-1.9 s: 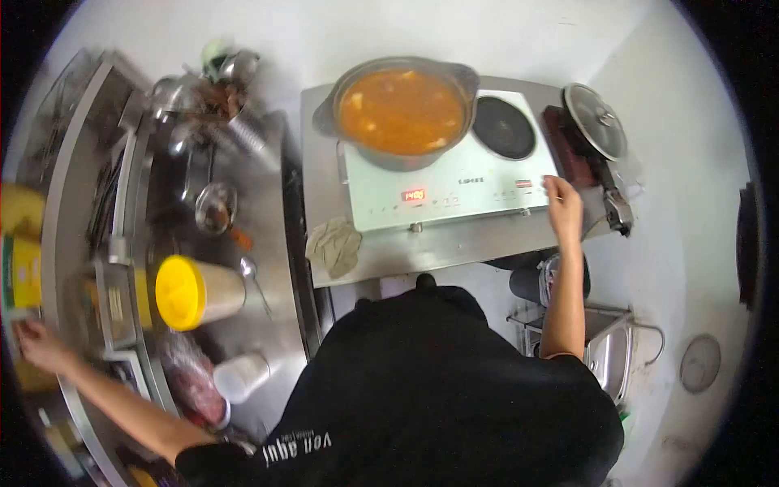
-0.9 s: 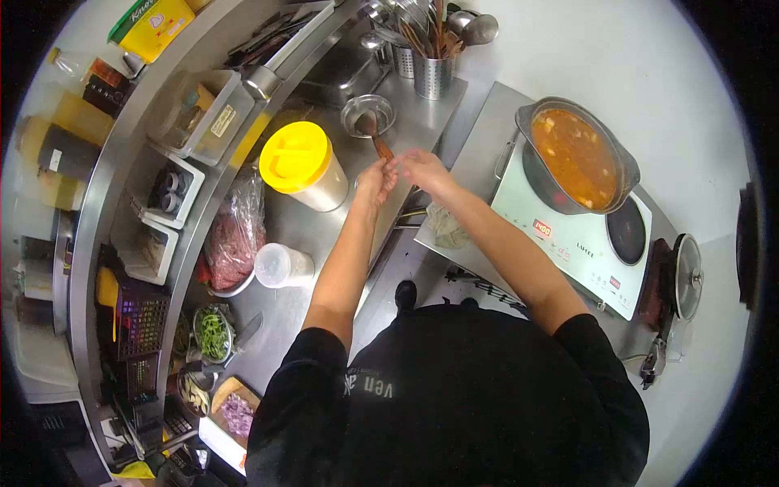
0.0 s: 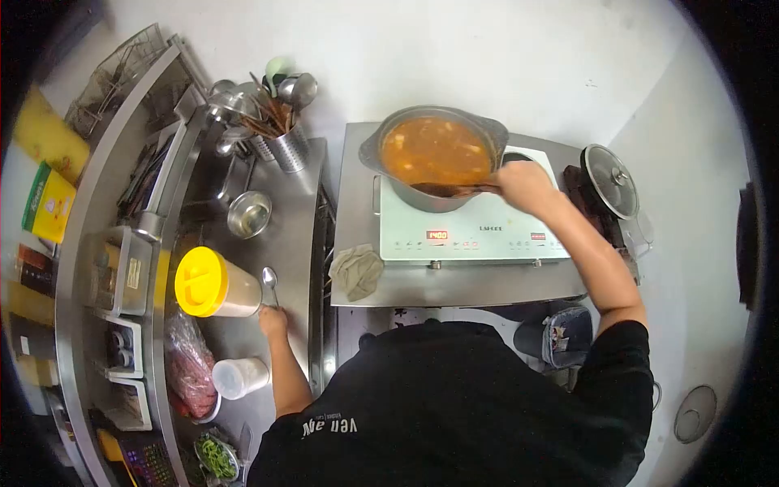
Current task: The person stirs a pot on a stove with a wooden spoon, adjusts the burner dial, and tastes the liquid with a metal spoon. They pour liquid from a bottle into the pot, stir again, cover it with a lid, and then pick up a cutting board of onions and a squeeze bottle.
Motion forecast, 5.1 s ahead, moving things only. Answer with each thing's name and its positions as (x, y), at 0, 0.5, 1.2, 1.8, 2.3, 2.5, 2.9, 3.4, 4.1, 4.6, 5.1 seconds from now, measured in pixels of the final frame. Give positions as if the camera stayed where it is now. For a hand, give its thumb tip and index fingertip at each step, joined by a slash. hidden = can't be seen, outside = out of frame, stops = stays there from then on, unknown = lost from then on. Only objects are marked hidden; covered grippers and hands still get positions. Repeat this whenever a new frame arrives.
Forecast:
metal tasting spoon: (271, 287) (285, 286) (313, 249) (377, 194) (411, 178) (420, 175) (441, 195) (339, 221) (248, 247) hidden hidden
wooden spatula with mottled handle: (463, 189) (435, 148) (489, 166) (474, 142) (476, 145) (474, 149) (493, 149) (467, 140) (465, 146) (266, 228) (259, 236)
left hand: (280, 304)/(269, 306) (283, 303)/(283, 306) (307, 274)/(307, 280) (361, 219)/(352, 219) (399, 187)/(390, 186) (407, 186)/(398, 184) (410, 210)/(400, 205) outside (247, 263)/(247, 259) (245, 235)/(252, 234) (173, 346)/(174, 321)
right hand: (499, 184)/(506, 183) (471, 145)/(472, 148) (509, 161)/(510, 161) (506, 140)/(503, 136) (532, 160)/(528, 150) (540, 166)/(535, 156) (530, 157)/(532, 154) (517, 163)/(512, 154) (500, 199)/(496, 179) (271, 230)/(270, 234) (287, 240)/(289, 231)

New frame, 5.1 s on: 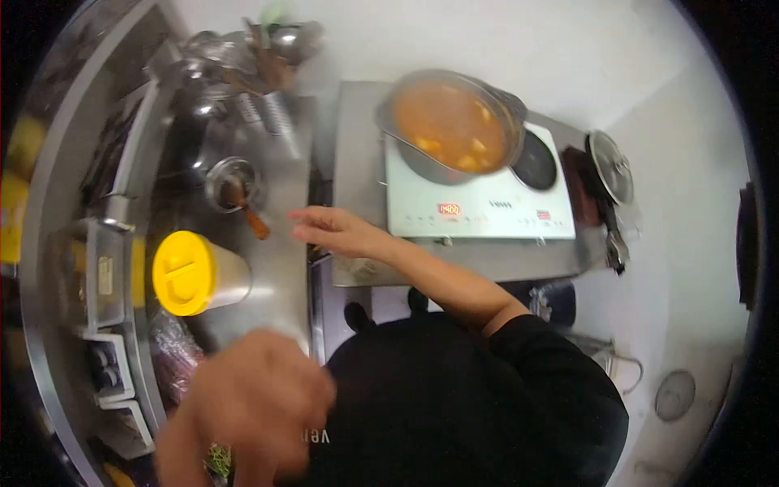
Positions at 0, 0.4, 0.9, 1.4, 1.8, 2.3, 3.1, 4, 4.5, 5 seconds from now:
glass pot lid: (611, 168) (611, 168) (608, 169) (598, 135) (488, 124) (464, 127) (443, 151) stops
right hand: (301, 224)/(298, 210) (590, 147)/(589, 143) (614, 156)/(620, 152) (608, 118)/(608, 109) (493, 103)/(487, 85) (463, 108)/(456, 90) (288, 347)/(273, 337) (292, 480)/(284, 484) unknown

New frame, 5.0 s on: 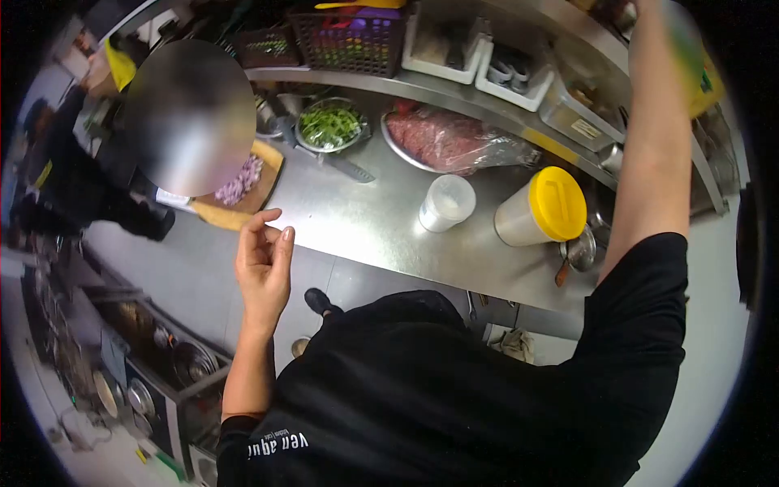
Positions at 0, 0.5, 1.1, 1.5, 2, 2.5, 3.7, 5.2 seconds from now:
squeeze bottle of yellow oil: hidden hidden outside (625, 1) (354, 198) (340, 214) (339, 216) (374, 216)
left hand: (289, 227)/(277, 207) (284, 282)/(274, 270) (293, 282)/(286, 272) (296, 269)/(290, 259) (355, 248)/(285, 201) (343, 246)/(298, 219) (347, 213)/(315, 192) (369, 222)/(336, 190)

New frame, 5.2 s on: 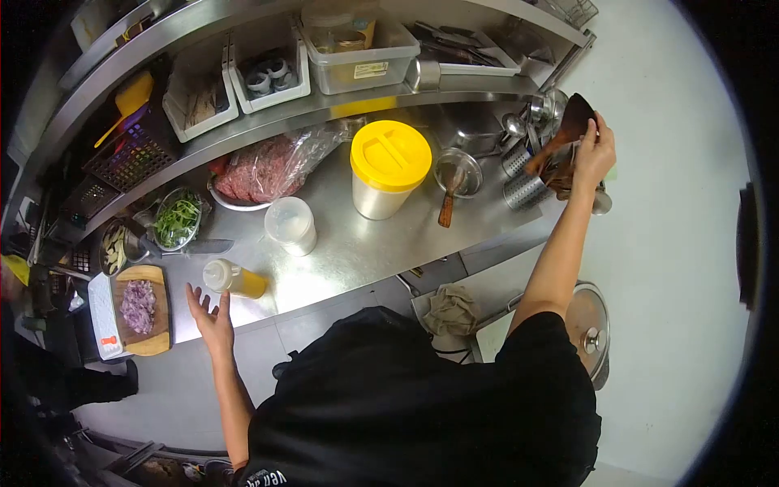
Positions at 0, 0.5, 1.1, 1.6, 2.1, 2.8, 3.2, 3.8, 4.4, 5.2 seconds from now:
large dark wooden spatula: (562, 134) (496, 125) (216, 311) (225, 306) (238, 300) (226, 313) (229, 315) (256, 307) (267, 322) (268, 288)
wooden fork: hidden hidden (455, 226) (486, 218) (486, 207) (606, 159) (577, 151) (571, 162) hidden hidden
left hand: (224, 291)/(188, 282) (222, 294)/(177, 286) (214, 308)/(208, 300) (218, 299)/(213, 288) (229, 291)/(224, 279) (216, 304)/(212, 295) (223, 309)/(216, 299) (257, 301)/(248, 292) (269, 318)/(263, 311) (260, 300)/(246, 287)
right hand: (593, 118)/(595, 111) (551, 104)/(553, 94) (291, 236)/(293, 210) (467, 217)/(467, 213) (477, 207)/(481, 194) (616, 148)/(623, 155) (579, 137)/(581, 142) (573, 149)/(579, 159) (425, 214)/(449, 196) (292, 325)/(274, 293)

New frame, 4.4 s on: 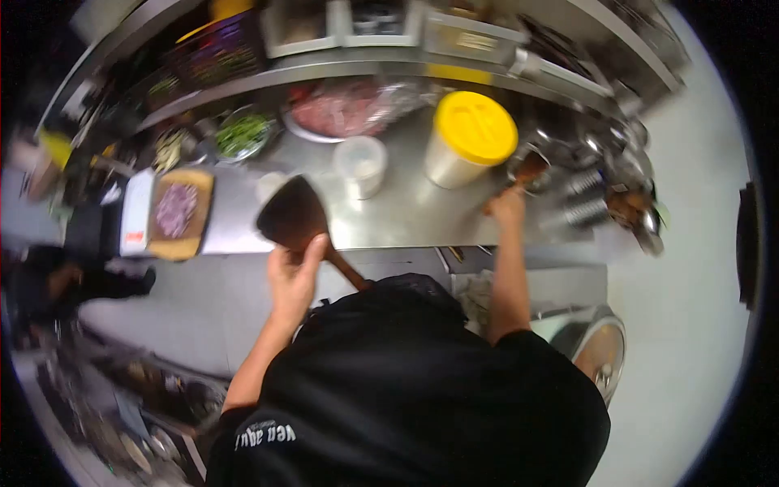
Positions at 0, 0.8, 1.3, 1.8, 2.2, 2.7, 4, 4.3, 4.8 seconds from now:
squeeze bottle of yellow oil: (271, 187) (271, 187) (271, 187) (295, 207) (292, 220) (225, 229) (89, 269) (75, 305) (61, 330)
large dark wooden spatula: (316, 241) (329, 208) (336, 163) (285, 173) (275, 176) (202, 183) (62, 257) (52, 301) (45, 329)
wooden cutting board with chopped onions: (179, 213) (179, 213) (179, 213) (179, 213) (179, 213) (173, 217) (136, 302) (114, 342) (91, 360)
left hand: (321, 237)/(317, 229) (320, 213)/(308, 198) (268, 229)/(239, 213) (290, 220)/(256, 195) (215, 247)/(200, 243) (172, 246)/(175, 250) (137, 333)/(141, 324) (124, 368)/(126, 361) (103, 382)/(104, 375)
right hand: (491, 196)/(517, 187) (338, 255)/(330, 219) (341, 202)/(338, 195) (298, 227)/(292, 199) (278, 240)/(283, 211) (212, 247)/(215, 220) (83, 295)/(78, 274) (71, 327)/(66, 313) (58, 340)/(52, 332)

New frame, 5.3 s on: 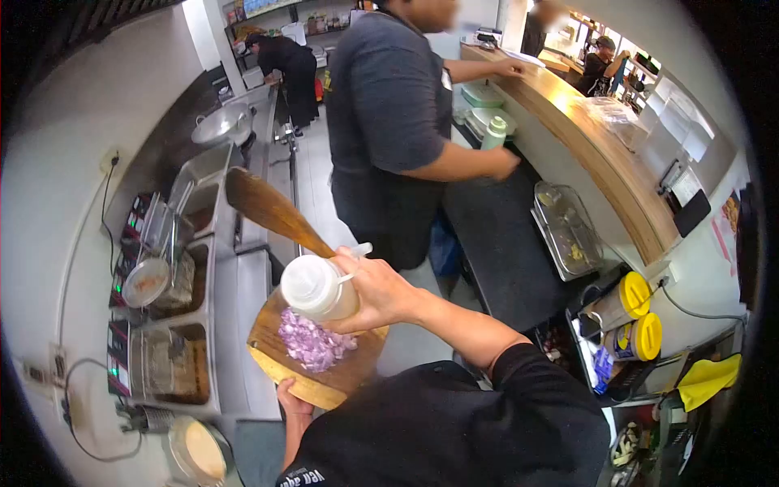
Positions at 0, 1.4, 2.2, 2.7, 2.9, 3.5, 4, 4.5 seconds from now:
squeeze bottle of yellow oil: (323, 290) (355, 109) (356, 163) (358, 194) (358, 193) (322, 169) (293, 182) (260, 187)
large dark wooden spatula: (290, 225) (359, 84) (362, 134) (364, 174) (364, 172) (315, 154) (278, 170) (253, 181)
wooden cutting board with chopped onions: (316, 345) (292, 175) (298, 188) (289, 183) (278, 180) (264, 183) (278, 192) (278, 192)
left hand: (292, 378)/(295, 358) (271, 188)/(278, 189) (286, 207)/(288, 202) (286, 195)/(284, 192) (278, 192)/(275, 189) (264, 193)/(262, 197) (297, 180)/(286, 175) (267, 183)/(257, 187)
right hand: (331, 323)/(325, 263) (350, 107)/(359, 102) (349, 168)/(357, 158) (354, 198)/(358, 188) (355, 196)/(359, 188) (322, 174)/(319, 162) (292, 186)/(284, 175) (263, 199)/(256, 188)

